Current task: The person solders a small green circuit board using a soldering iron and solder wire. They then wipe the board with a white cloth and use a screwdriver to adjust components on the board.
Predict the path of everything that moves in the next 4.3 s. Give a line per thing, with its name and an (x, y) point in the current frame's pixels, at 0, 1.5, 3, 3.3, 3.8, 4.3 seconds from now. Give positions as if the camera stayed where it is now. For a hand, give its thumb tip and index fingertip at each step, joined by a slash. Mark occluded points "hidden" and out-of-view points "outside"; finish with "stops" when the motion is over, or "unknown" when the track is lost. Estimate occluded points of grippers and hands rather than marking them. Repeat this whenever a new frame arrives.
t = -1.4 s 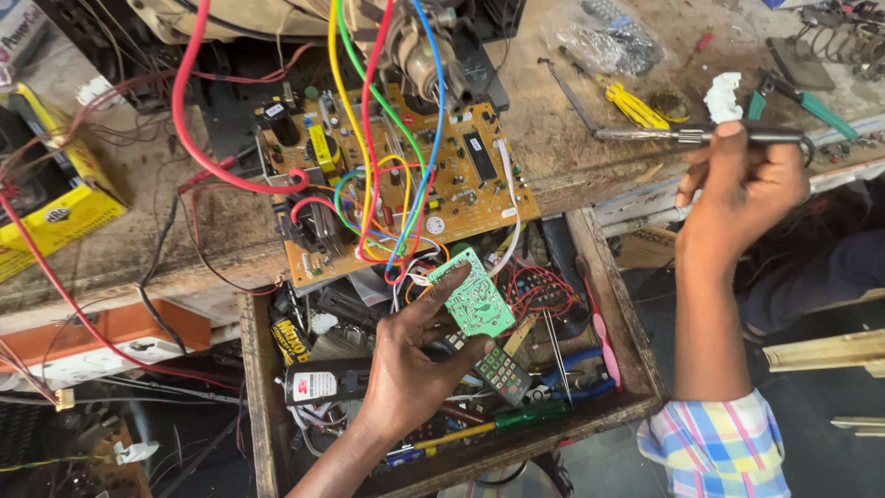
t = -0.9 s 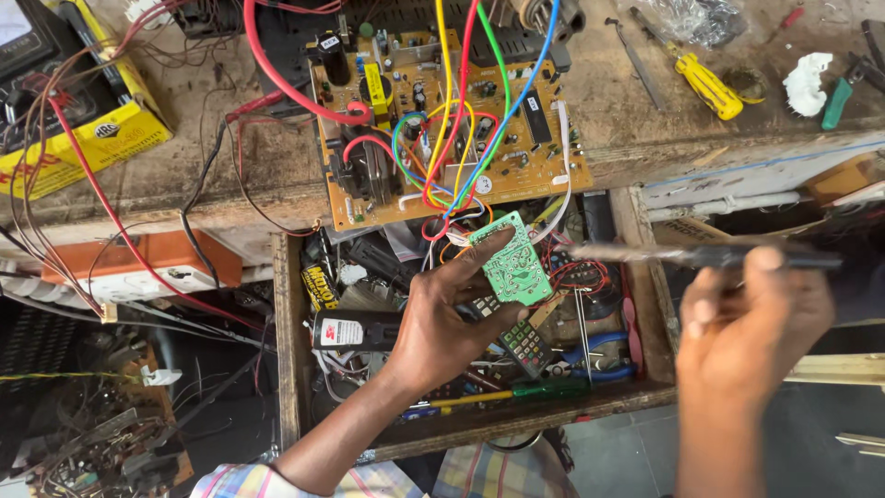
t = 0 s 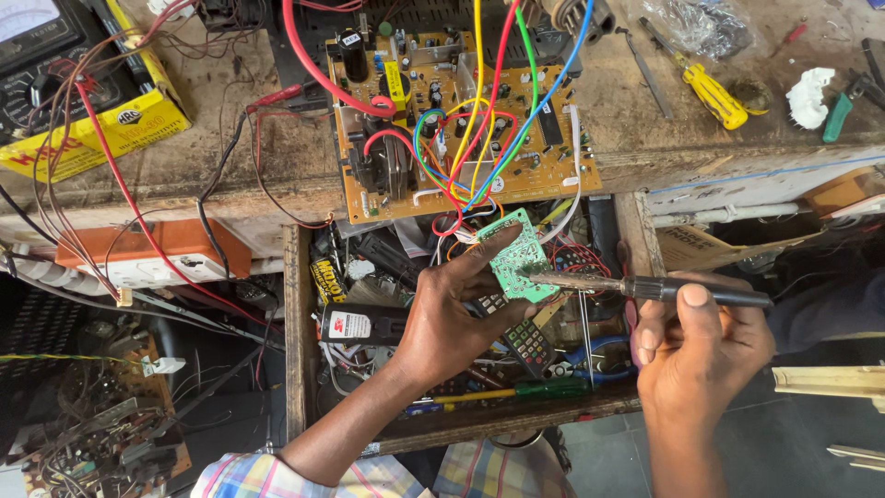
soldering iron with black handle: (650, 288) (764, 131) (729, 234) (663, 285) (653, 283) (647, 290)
right hand: (693, 287)/(683, 297) (799, 119)/(783, 141) (786, 242)/(773, 248) (707, 290)/(694, 289) (695, 285)/(685, 288) (687, 294)/(675, 300)

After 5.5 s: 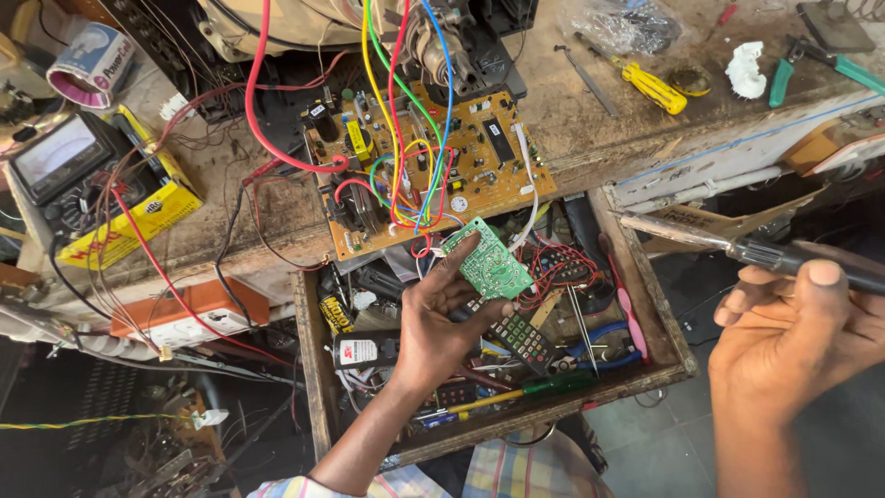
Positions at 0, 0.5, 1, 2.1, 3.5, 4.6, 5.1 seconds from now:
small green circuit board with white socket: (487, 261) (486, 260) (486, 257) (432, 385) (476, 386) (469, 392) (469, 392)
soldering iron with black handle: (758, 253) (764, 255) (656, 274) hidden hidden hidden outside
left hand: (510, 308)/(476, 235) (511, 309)/(478, 233) (514, 305)/(479, 229) (439, 392)/(434, 332) (496, 390)/(485, 333) (497, 347)/(501, 301) (523, 332)/(525, 319)
right hand: (818, 274)/(788, 281) (820, 272)/(793, 279) (695, 267)/(694, 264) outside (522, 300)/(525, 282) (517, 329)/(517, 324) (703, 147)/(714, 154)

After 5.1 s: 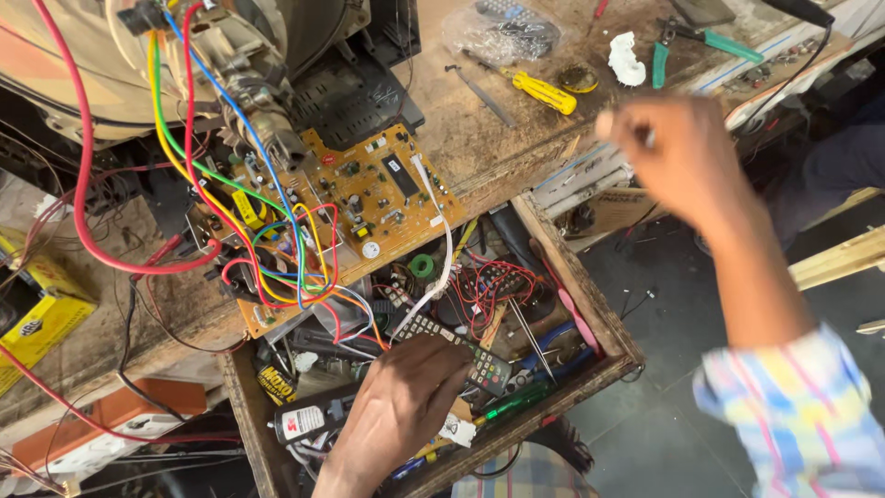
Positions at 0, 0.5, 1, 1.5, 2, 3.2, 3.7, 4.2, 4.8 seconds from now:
small green circuit board with white socket: (454, 422) (454, 422) (454, 422) (454, 422) (454, 422) (430, 383) (432, 371) (432, 369) (404, 357)
small round yellow flux tin: (577, 79) (588, 74) (458, 320) (431, 354) (430, 356) (475, 313) stops
left hand: (462, 372)/(462, 358) (449, 362)/(442, 338) (417, 339)/(417, 326) (428, 346)/(425, 340) (426, 343)/(423, 337) (432, 425)/(416, 385) (440, 405)/(411, 375) (445, 412)/(404, 373) (397, 377)/(400, 370)
right hand: (602, 137)/(616, 141) (580, 79)/(597, 46) (481, 338)/(488, 268) (459, 371)/(457, 298) (455, 373)/(450, 304) (471, 426)/(469, 385) (450, 396)/(452, 375) (431, 419)/(450, 389) (426, 387)/(406, 361)

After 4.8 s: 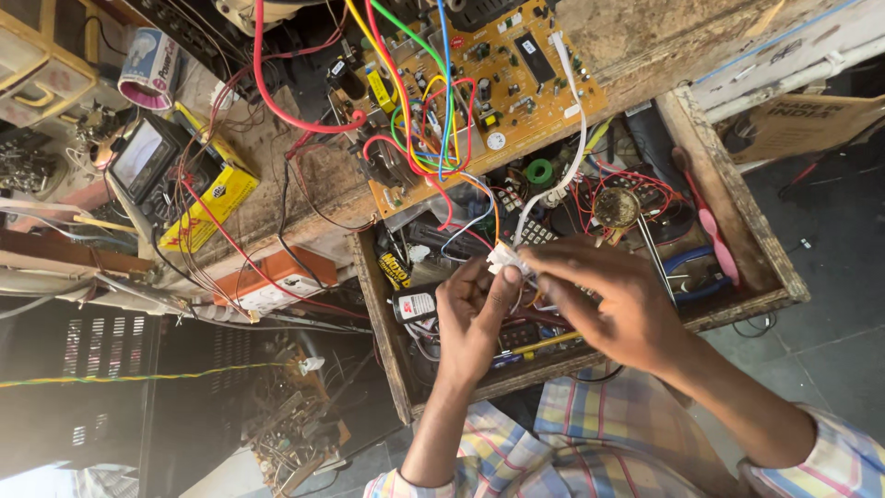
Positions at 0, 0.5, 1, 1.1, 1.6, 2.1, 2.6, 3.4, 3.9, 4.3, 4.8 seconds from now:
small green circuit board with white socket: (514, 268) (534, 263) (531, 275) (530, 280) (525, 283) (523, 285) (522, 283) (522, 283) (521, 282) (522, 284) (516, 288)
left hand: (515, 273)/(516, 271) (498, 306)/(495, 266) (476, 288)/(488, 270) (484, 285)/(490, 270) (489, 283)/(487, 283) (488, 284)/(482, 283) (490, 282)/(484, 280) (489, 279)/(482, 280) (488, 277)/(482, 279) (487, 277)/(486, 271) (478, 278)/(485, 281)
right hand: (547, 283)/(530, 254) (560, 257)/(542, 231) (557, 269)/(534, 257) (554, 272)/(533, 260) (565, 279)/(527, 272) (561, 282)/(524, 276) (557, 285)/(525, 276) (558, 285)/(525, 274) (558, 282)/(522, 271) (552, 283)/(520, 270) (549, 286)/(515, 275)

